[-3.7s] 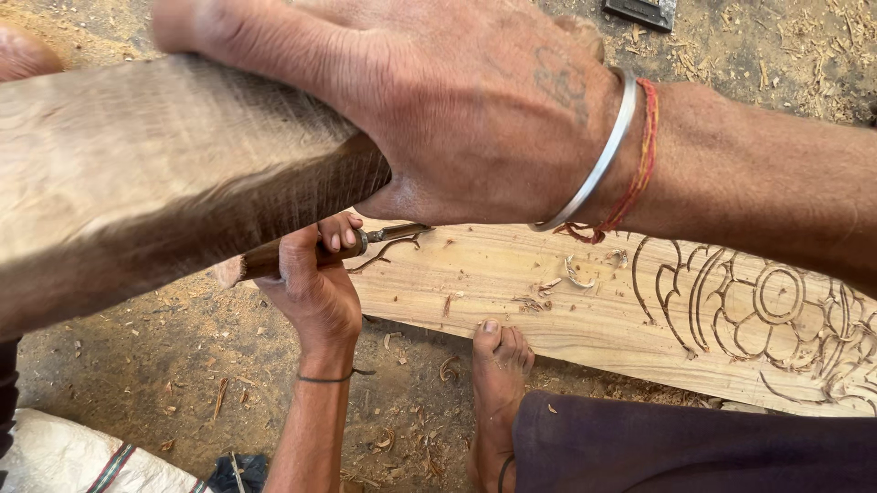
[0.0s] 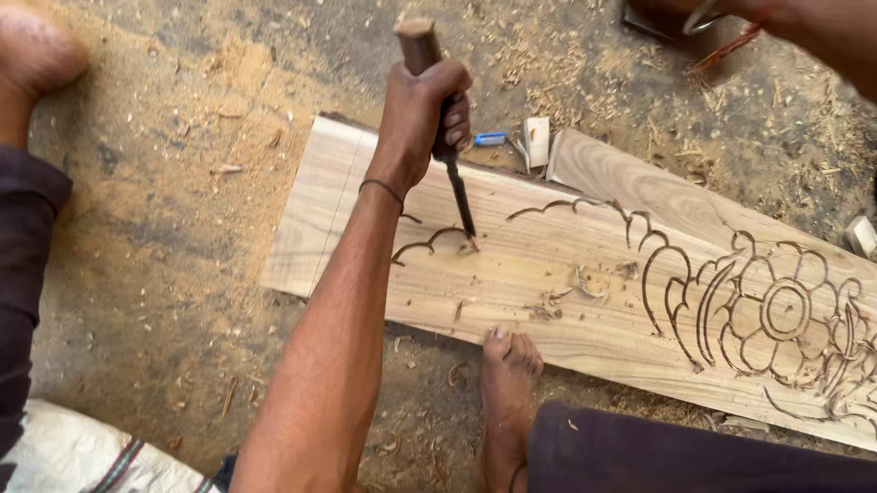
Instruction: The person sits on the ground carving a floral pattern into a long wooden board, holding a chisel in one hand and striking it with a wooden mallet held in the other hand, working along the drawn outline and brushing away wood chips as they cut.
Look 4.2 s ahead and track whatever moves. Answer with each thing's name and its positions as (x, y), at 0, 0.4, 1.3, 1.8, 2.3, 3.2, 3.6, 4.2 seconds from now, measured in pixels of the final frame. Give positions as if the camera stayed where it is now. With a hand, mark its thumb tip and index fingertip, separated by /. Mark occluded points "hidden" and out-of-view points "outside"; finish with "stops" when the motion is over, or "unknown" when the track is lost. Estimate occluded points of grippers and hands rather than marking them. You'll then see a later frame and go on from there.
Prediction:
wooden-handled chisel: (443, 137) (442, 148) (407, 239) (422, 254) (442, 228) (431, 245) (442, 236) (439, 237)
wooden block mallet: hidden (491, 5) (569, 13) (530, 165) (532, 156) (424, 223) (487, 189) (471, 184)
left hand: (465, 78)/(450, 96) (454, 83)/(444, 101) (419, 198)/(417, 214) (447, 223)/(441, 231) (422, 230)/(415, 226) (421, 231)/(414, 228) (423, 221)/(428, 229) (420, 216)/(420, 221)

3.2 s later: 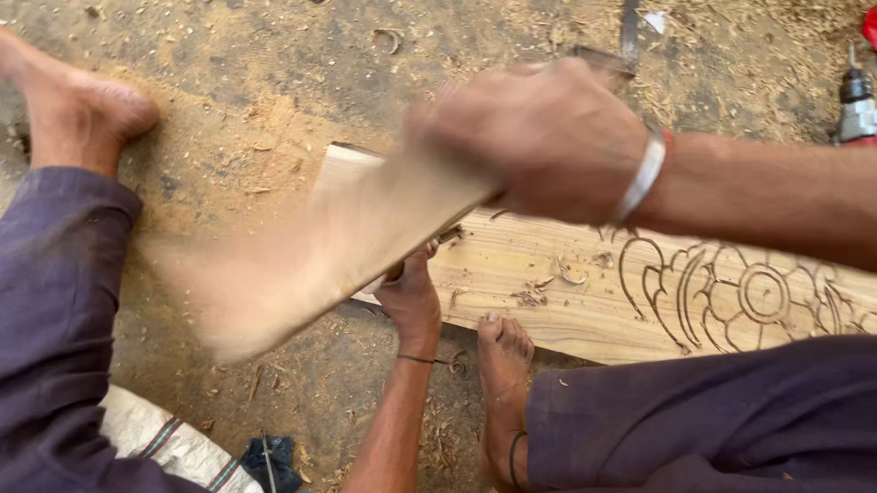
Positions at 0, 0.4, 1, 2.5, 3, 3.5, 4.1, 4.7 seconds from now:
wooden-handled chisel: (428, 246) (436, 239) (433, 239) (414, 218) (445, 216) (448, 190) (463, 170) (466, 154)
wooden block mallet: (411, 205) (455, 176) (445, 176) (347, 127) (470, 138) (459, 70) (498, 73) (483, 60)
left hand: (418, 235)/(413, 234) (419, 227)/(425, 234) (417, 223)/(417, 228) (424, 193)/(422, 214) (438, 189)/(441, 209) (464, 163)/(457, 180) (488, 142)/(476, 152) (479, 114)/(470, 129)
right hand: (458, 151)/(415, 122) (447, 157)/(411, 124) (445, 151)/(420, 122) (459, 140)/(459, 73) (474, 127)/(472, 76) (540, 119)/(568, 100) (574, 120)/(602, 105) (543, 97)/(569, 90)

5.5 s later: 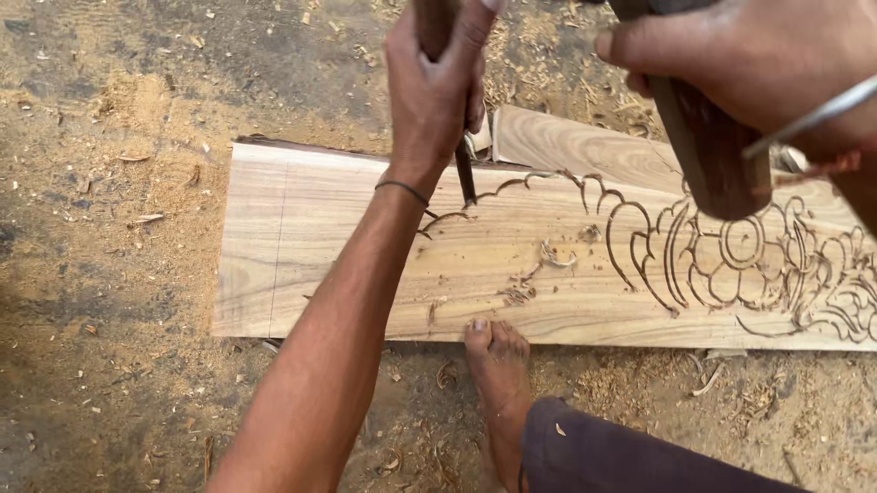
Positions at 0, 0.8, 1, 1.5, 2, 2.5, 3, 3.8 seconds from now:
wooden-handled chisel: (452, 96) (525, 134) (528, 127) (546, 124) (517, 119) (522, 114) (516, 115) (406, 215)
wooden block mallet: (692, 89) (762, 155) (762, 153) (755, 117) (773, 73) (705, 78) (684, 89) (584, 210)
left hand: (480, 7)/(469, 50) (618, 97)/(584, 89) (610, 93)/(584, 86) (598, 124)/(577, 120) (580, 96)/(556, 106) (574, 97)/(559, 96) (571, 94)/(552, 92) (456, 192)/(448, 176)
right hand: (612, 54)/(638, 58) (703, 142)/(723, 136) (706, 146)/(753, 110) (685, 154)/(739, 97) (690, 121)/outside (675, 142)/(706, 37) (661, 153)/(691, 45) (563, 233)/(587, 175)

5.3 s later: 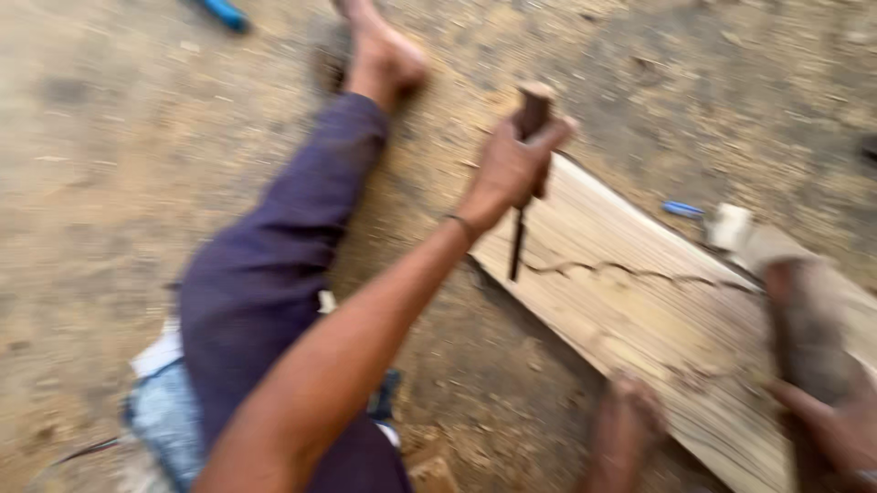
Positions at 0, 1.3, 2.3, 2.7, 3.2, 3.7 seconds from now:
wooden-handled chisel: (525, 178) (474, 203) (510, 202) (545, 197) (587, 223) (584, 206)
wooden block mallet: (815, 356) (858, 388) (869, 411) (873, 416) outside (788, 173)
left hand: (586, 119)/(567, 144) (486, 151)/(477, 173) (528, 154)/(523, 179) (591, 165)/(567, 199) (650, 222)/(635, 222) (646, 195)/(607, 204)
right hand: (789, 408)/(828, 399) (682, 340)/(732, 289) outside (847, 419)/outside (849, 397)/outside (782, 222)/(801, 174)

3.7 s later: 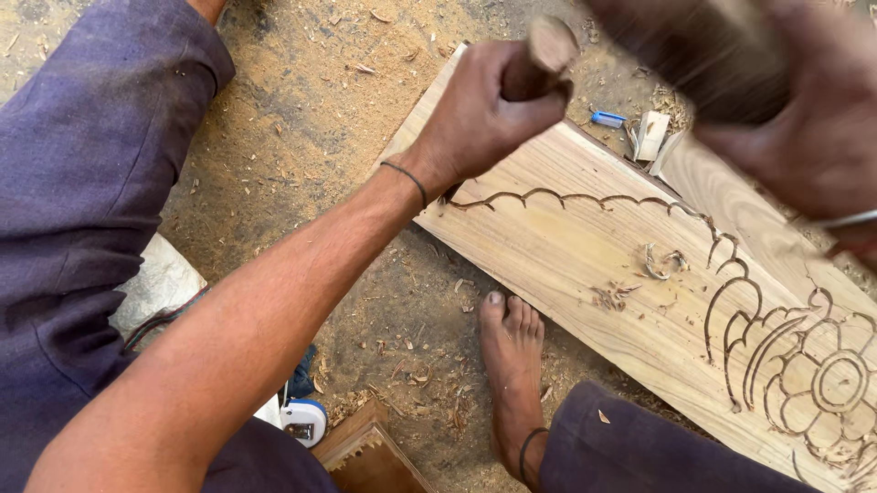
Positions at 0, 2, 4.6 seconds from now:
wooden-handled chisel: (500, 114) (467, 101) (363, 128)
wooden block mallet: (713, 62) hidden (584, 290)
left hand: (573, 95)/(527, 110) (517, 54)/(492, 82) (359, 26)/(343, 67)

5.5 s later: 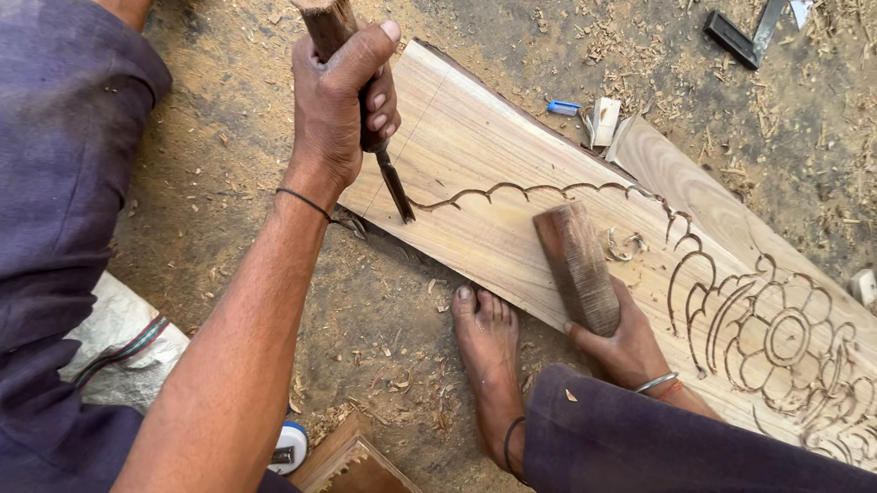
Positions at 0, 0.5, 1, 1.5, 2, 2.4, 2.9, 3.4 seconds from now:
wooden-handled chisel: (363, 112) (358, 117) (357, 119) (354, 120) (340, 111) (361, 210) (338, 200) (335, 203)
wooden block mallet: (582, 274) (560, 286) (538, 286) (503, 276) (521, 283) (502, 274) (501, 272) (508, 275)
left hand: (383, 39)/(372, 76) (369, 31)/(353, 79) (362, 36)/(346, 75) (360, 39)/(342, 85) (338, 39)/(323, 82) (438, 268)/(437, 259) (426, 290)/(422, 270) (421, 296)/(427, 272)
right hand: (570, 329)/(599, 276) (548, 343)/(588, 280) (532, 348)/(561, 272) (503, 342)/(530, 266) (510, 343)/(544, 272) (505, 340)/(528, 273) (505, 341)/(526, 272) (511, 342)/(533, 275)

